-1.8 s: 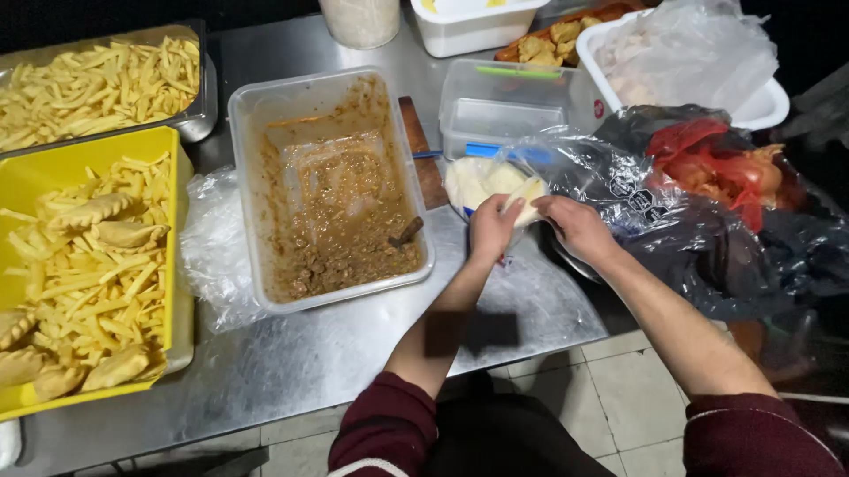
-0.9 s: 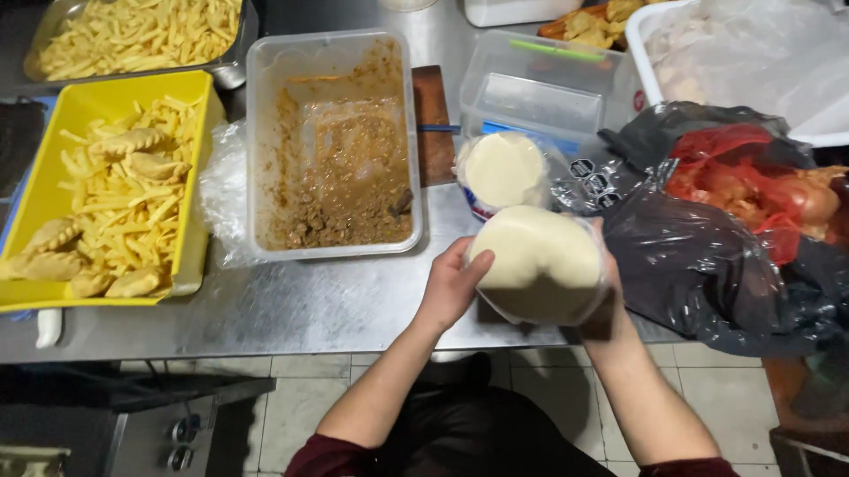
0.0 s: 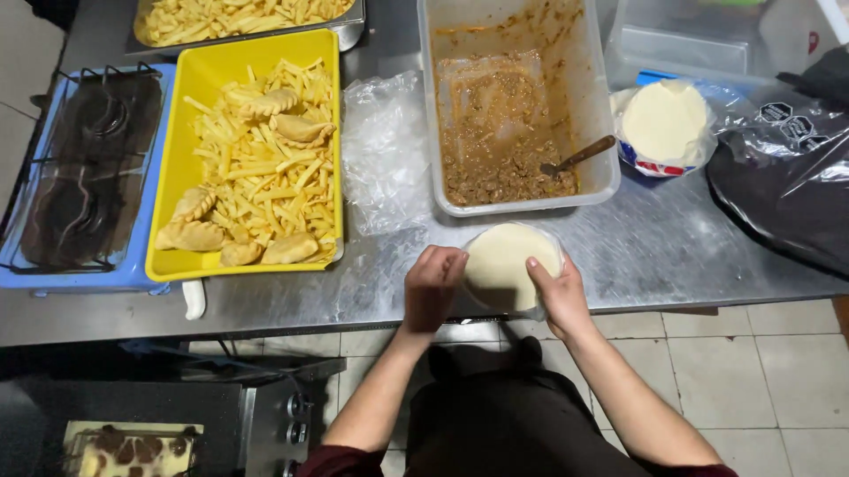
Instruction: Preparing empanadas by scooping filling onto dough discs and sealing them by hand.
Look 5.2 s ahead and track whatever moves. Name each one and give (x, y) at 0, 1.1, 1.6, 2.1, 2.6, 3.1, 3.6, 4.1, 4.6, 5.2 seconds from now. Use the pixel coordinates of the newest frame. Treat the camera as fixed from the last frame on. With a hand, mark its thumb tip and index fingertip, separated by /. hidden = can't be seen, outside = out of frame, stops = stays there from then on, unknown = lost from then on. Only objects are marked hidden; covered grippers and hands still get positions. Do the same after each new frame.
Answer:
round dough disc: (511, 266) (487, 283) (487, 285) (539, 265) (638, 259) (618, 249) (594, 247) (621, 248) (608, 247) (598, 246)
torn dough scrap: hidden hidden hidden hidden hidden (658, 242) (763, 235) (690, 235) hidden hidden
left hand: (462, 256)/(458, 260) (407, 205)/(370, 186) (475, 262)/(477, 280) (539, 258)/(536, 274) (631, 258)/(619, 264) (604, 240)/(605, 246) (545, 220)/(564, 231) (581, 218)/(595, 228) (572, 219)/(585, 228) (558, 220)/(568, 231)
right hand: (531, 261)/(533, 244) (521, 256)/(498, 249) (503, 274)/(497, 248) (559, 271)/(549, 255) (669, 243)/(657, 244) (640, 254)/(650, 229) (770, 238)/(785, 225) (643, 254)/(668, 221) (630, 246)/(649, 229) (634, 252)/(638, 245)

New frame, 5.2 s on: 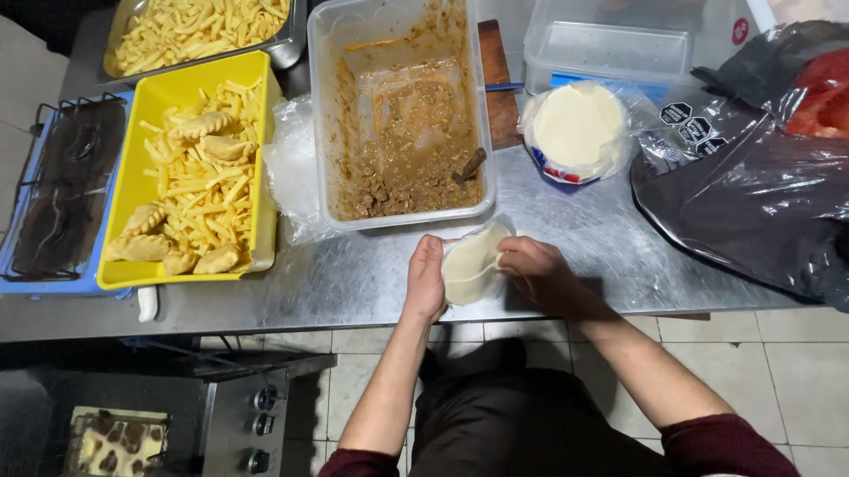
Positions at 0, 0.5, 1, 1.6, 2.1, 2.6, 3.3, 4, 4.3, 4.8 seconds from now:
round dough disc: (472, 265) (445, 283) (440, 296) (434, 269) (431, 269) (425, 262) (384, 266) (408, 270) stops
torn dough scrap: hidden (511, 243) (503, 248) (503, 248) (503, 248) (503, 248) (495, 277) hidden hidden hidden
left hand: (436, 240)/(451, 249) (393, 257)/(413, 262) (450, 272)/(452, 271) (424, 253)/(422, 246) (411, 250)/(413, 247) (402, 249)/(406, 246) (388, 276)/(369, 266) (496, 356)/(521, 366) outside (472, 364)/(461, 357)
right hand: (503, 271)/(504, 265) (477, 276)/(470, 260) (488, 288)/(464, 274) (479, 291)/(473, 282) (477, 290)/(464, 274) (458, 277)/(447, 259) (514, 275)/(498, 261) (477, 392)/(502, 362) outside unknown

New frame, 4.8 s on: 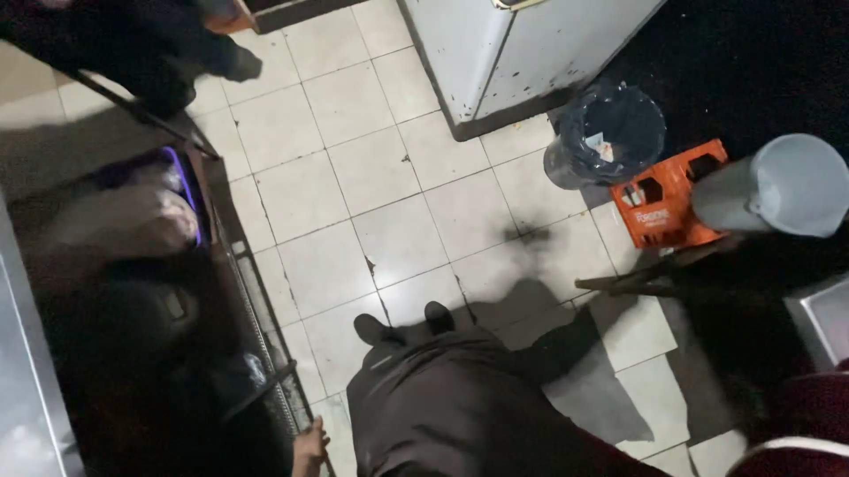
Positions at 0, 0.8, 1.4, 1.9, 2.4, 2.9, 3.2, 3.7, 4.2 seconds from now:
round dough disc: outside outside outside outside outside outside outside (100, 431) outside
left hand: (328, 396)/(328, 407) (265, 427)/(252, 427) outside outside outside outside outside outside outside

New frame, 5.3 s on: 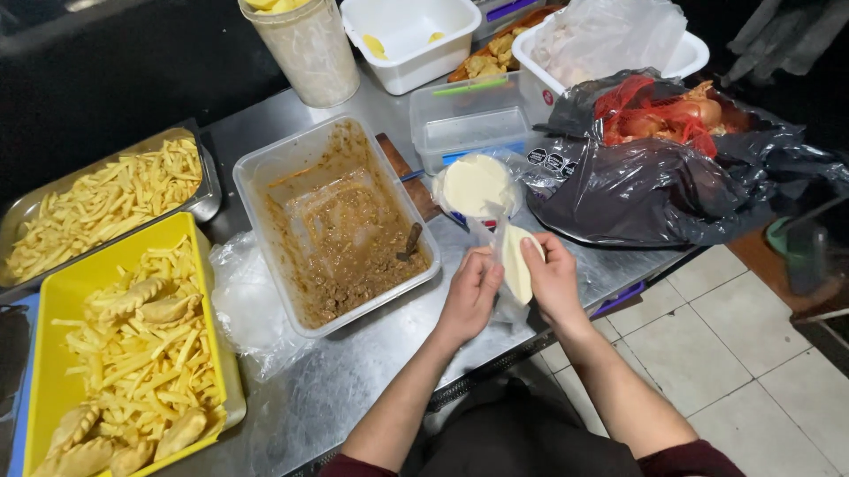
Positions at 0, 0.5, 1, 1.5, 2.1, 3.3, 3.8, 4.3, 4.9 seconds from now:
round dough disc: (508, 268) (468, 267) (451, 289) (479, 277) (489, 274) (471, 321) (465, 310) (449, 316) (402, 347)
round dough disc: (519, 262) (527, 259) (532, 275) (542, 270) stops
round dough disc: hidden hidden hidden hidden hidden hidden (470, 293) (453, 296) (445, 298)
left hand: (500, 269)/(497, 269) (423, 276)/(430, 272) (387, 274)/(400, 270) (446, 284)/(434, 274) (485, 309)/(478, 307) (463, 297)/(470, 298) (454, 294)/(462, 293) (435, 317)/(443, 317) (356, 377)/(364, 377)
right hand: (526, 243)/(521, 245) (550, 235)/(547, 234) (544, 247)/(534, 242) (502, 271)/(492, 260) (538, 258)/(498, 256) (483, 306)/(466, 295) (479, 295)/(468, 296) (464, 309)/(458, 301) (466, 271)/(464, 269)

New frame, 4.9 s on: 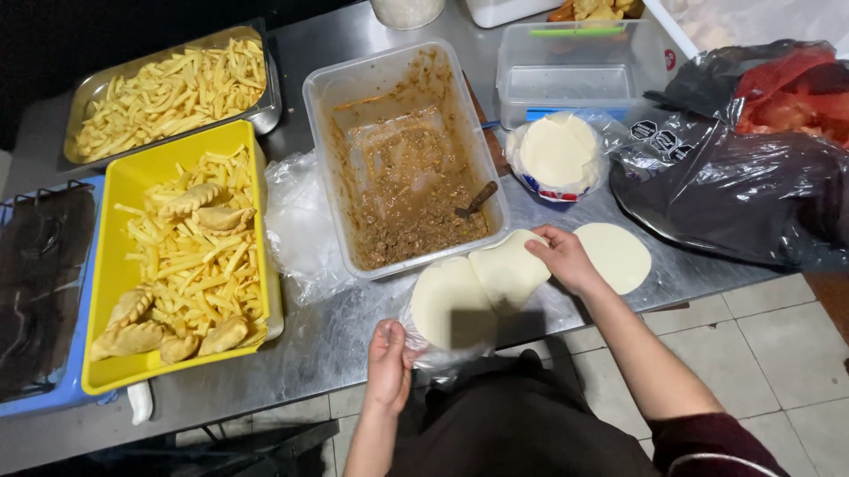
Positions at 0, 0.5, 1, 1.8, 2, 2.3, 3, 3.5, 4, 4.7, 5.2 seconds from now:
round dough disc: (448, 305) (431, 302) (440, 330) (460, 319) (457, 322) (460, 287) (500, 276) (507, 264) (507, 264) (507, 264) (497, 272)
round dough disc: (511, 269) (532, 244) stops
clear plastic separator sheet: hidden hidden hidden hidden hidden (448, 300) (418, 293) (407, 303) (380, 320) (419, 321) (315, 279)
clear plastic separator sheet: hidden hidden hidden hidden hidden (474, 266) (568, 249) (480, 314) (445, 286) hidden hidden
left hand: (396, 322)/(404, 324) (400, 308)/(403, 297) (427, 307)/(418, 309) (452, 303)/(450, 294) (450, 297)/(451, 297) (432, 284)/(435, 285) (376, 290)/(389, 291) (422, 290)/(438, 293) (359, 288)/(356, 279) (406, 316)/(393, 299) (328, 240)/(304, 224)
right hand: (529, 240)/(526, 237) (477, 305)/(473, 278) (428, 315)/(427, 302) (463, 294)/(467, 287) (466, 290)/(471, 285) (482, 275)/(484, 264) (600, 236)/(602, 226) (528, 289)/(521, 280) (509, 337)/(498, 324) (457, 327)/(444, 307) (504, 298)/(493, 274)

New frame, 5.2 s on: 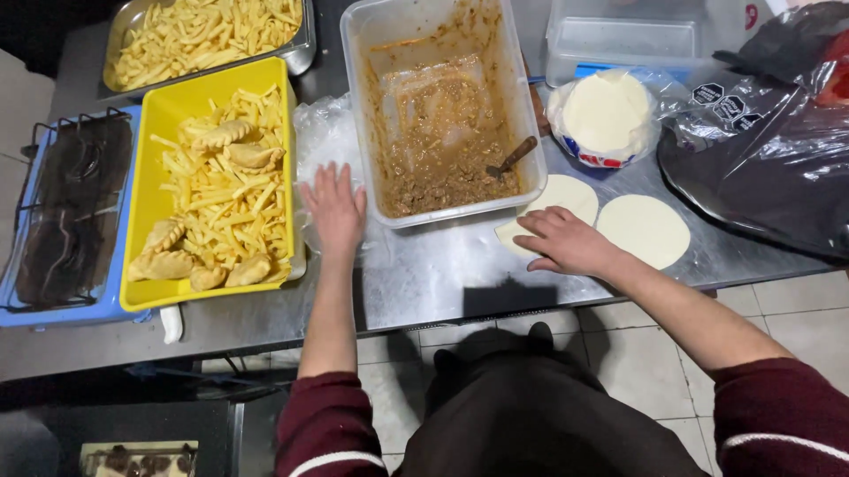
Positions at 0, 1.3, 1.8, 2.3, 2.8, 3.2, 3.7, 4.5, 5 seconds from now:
round dough disc: (528, 236) (567, 227) (518, 207) (301, 187) (294, 234) (302, 228) (300, 225) (369, 162) (301, 201)
wooden-handled spoon: (512, 158) (512, 158) (512, 158) (504, 161) (495, 165) (474, 169) (453, 198) (416, 176) (460, 146)
clear plastic separator sheet: (338, 232) (354, 275) (354, 275) (354, 275) (354, 275) (354, 275) (354, 275) (354, 275) hidden
left hand: (355, 191)/(332, 173) (487, 234)/(516, 202) (428, 235)/(478, 167) (250, 215)/(298, 137) (255, 242)/(302, 194) (268, 239)/(313, 194) (260, 240)/(306, 188) (328, 164)/(370, 131) (253, 209)/(298, 164)
right hand: (531, 263)/(522, 239) (608, 273)/(580, 266) (559, 223)/(573, 222) (460, 183)/(482, 149) (514, 161)/(517, 157) (482, 170)/(490, 167) (459, 193)/(464, 199) (456, 192)/(440, 164) (477, 149)/(490, 143)

